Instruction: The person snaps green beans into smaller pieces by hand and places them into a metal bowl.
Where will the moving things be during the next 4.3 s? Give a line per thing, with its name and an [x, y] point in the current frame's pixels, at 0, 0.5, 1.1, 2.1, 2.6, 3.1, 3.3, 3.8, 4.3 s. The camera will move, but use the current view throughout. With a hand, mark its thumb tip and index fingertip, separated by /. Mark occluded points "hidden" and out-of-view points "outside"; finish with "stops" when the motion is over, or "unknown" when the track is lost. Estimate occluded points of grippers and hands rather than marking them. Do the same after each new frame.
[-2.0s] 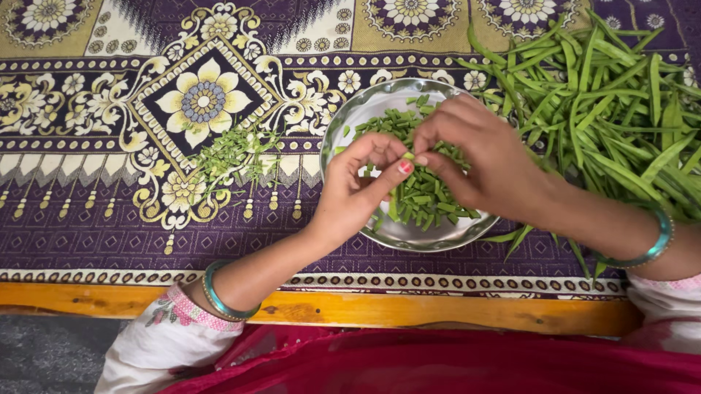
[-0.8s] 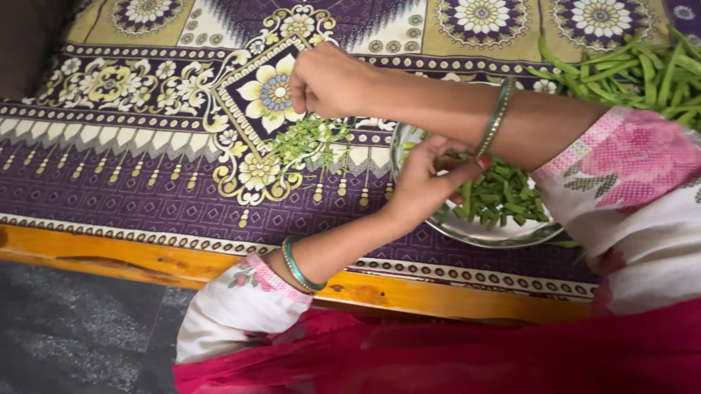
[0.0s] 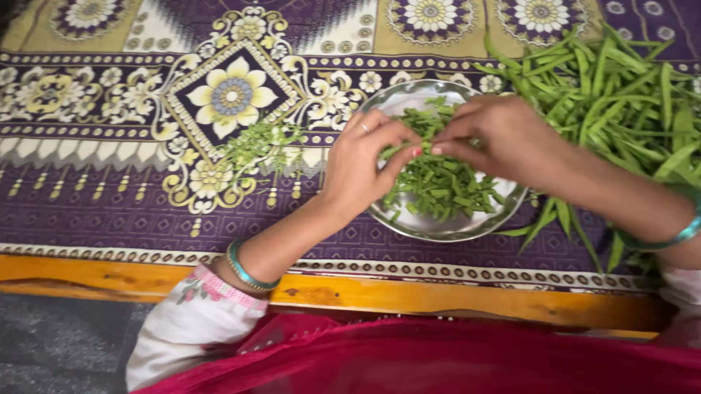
green bean pod: [425, 148] [438, 143] [442, 127] [422, 157] [431, 176] [386, 146] [422, 180] [447, 155] [433, 138]
left hand: [414, 151]/[412, 143] [437, 142]/[437, 131] [434, 132]/[435, 125] [430, 148]/[431, 139] [434, 159]/[442, 156] [378, 112]/[383, 108] [421, 153]/[424, 142] [450, 161]/[446, 146] [424, 140]/[420, 125]
right hand: [438, 151]/[438, 145] [447, 155]/[456, 145] [449, 133]/[437, 142] [452, 142]/[453, 129] [450, 154]/[449, 143] [433, 165]/[437, 157] [376, 78]/[381, 72] [292, 112]/[274, 101] [444, 137]/[440, 129]

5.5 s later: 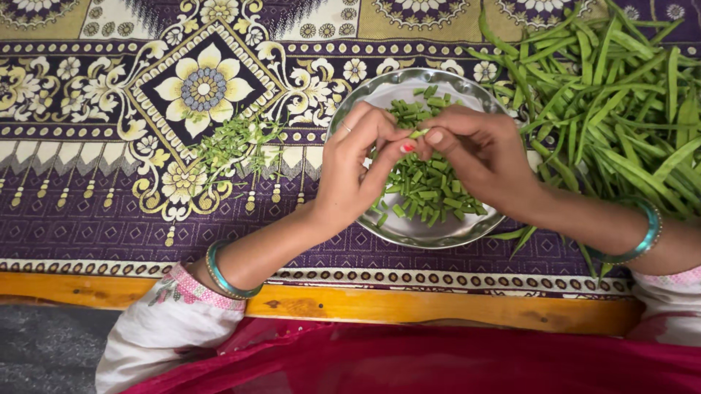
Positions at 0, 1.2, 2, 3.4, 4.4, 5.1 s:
green bean pod: [417, 135] [419, 182] hidden [412, 158] [419, 157] [415, 146]
left hand: [408, 142]/[397, 142] [418, 165]/[418, 155] [433, 199]/[432, 187] [405, 159]/[398, 157] [415, 171]/[409, 161] [398, 167]/[404, 158]
right hand: [432, 138]/[416, 143] [436, 156]/[435, 143] [291, 86]/[285, 70] [432, 162]/[418, 161] [431, 169]/[416, 145] [431, 177]/[432, 170]

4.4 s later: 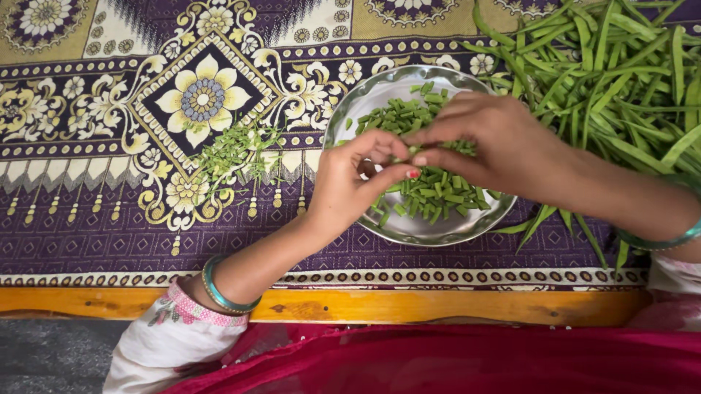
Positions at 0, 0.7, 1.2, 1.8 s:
green bean pod: [411, 153] [406, 142] [403, 134] [403, 141]
left hand: [408, 168]/[401, 158] [391, 164]/[396, 155] [392, 145]/[390, 144] [399, 154]/[395, 142]
right hand: [423, 165]/[407, 141] [426, 173]/[427, 166] [420, 144]/[405, 145] [455, 162]/[436, 153]

